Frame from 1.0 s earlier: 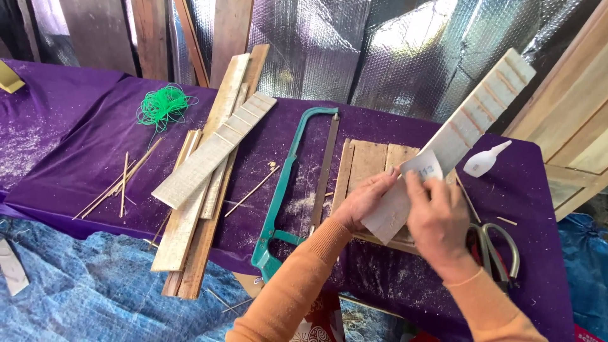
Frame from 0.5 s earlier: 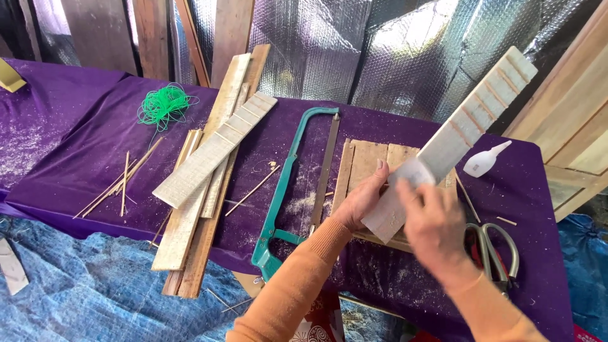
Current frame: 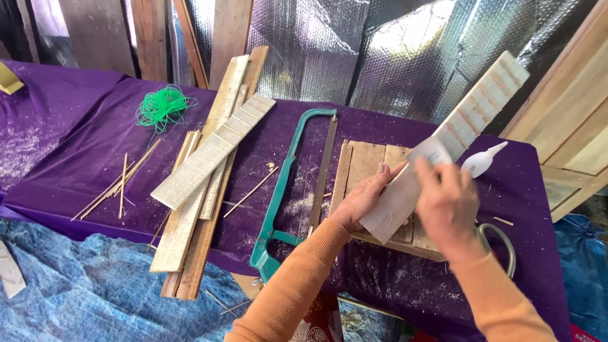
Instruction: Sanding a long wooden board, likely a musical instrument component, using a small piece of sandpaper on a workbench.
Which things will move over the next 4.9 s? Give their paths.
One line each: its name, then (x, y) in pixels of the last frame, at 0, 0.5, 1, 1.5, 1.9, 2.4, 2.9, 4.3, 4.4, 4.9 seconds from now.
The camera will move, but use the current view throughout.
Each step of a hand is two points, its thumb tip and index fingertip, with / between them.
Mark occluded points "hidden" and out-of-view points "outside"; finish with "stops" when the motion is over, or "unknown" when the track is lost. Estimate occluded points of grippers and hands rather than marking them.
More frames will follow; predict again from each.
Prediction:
long pale wooden board with brown frets: (445, 144) (428, 128) (419, 106) (431, 115) (459, 118) stops
small piece of sandpaper: (430, 156) (434, 209) (439, 227) (438, 187) (436, 181) (427, 192) (419, 201) (402, 207) (398, 207) (414, 191)
left hand: (388, 160)/(408, 165) (390, 171)/(398, 150) (391, 146)/(404, 127) (399, 156)/(407, 140) (407, 167)/(413, 150) (406, 166)/(413, 150) (406, 164)/(413, 150) (407, 164)/(417, 149) (406, 165)/(416, 151) (409, 158)/(413, 145)
right hand: (429, 175)/(418, 165) (435, 234)/(425, 220) (439, 246)/(443, 233) (433, 212)/(431, 195) (428, 201)/(419, 189) (426, 213)/(411, 199) (415, 219)/(403, 205) (407, 222)/(393, 211) (414, 217)/(397, 211) (424, 203)/(408, 195)

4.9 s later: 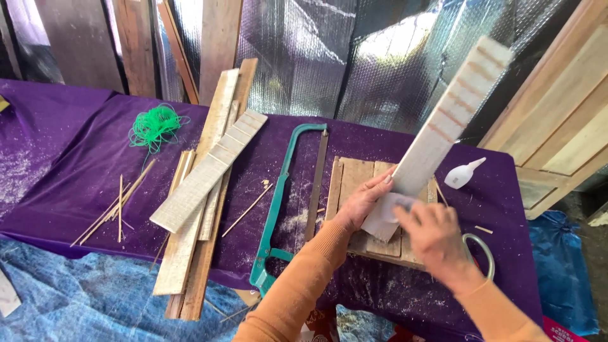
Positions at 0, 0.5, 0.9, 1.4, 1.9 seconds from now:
small piece of sandpaper: (399, 208) (425, 184) (419, 195) (425, 191) (425, 190)
right hand: (409, 219)/(393, 212) (431, 199)/(413, 190) (424, 210)/(404, 201) (426, 203)/(412, 194) (427, 200)/(415, 190)

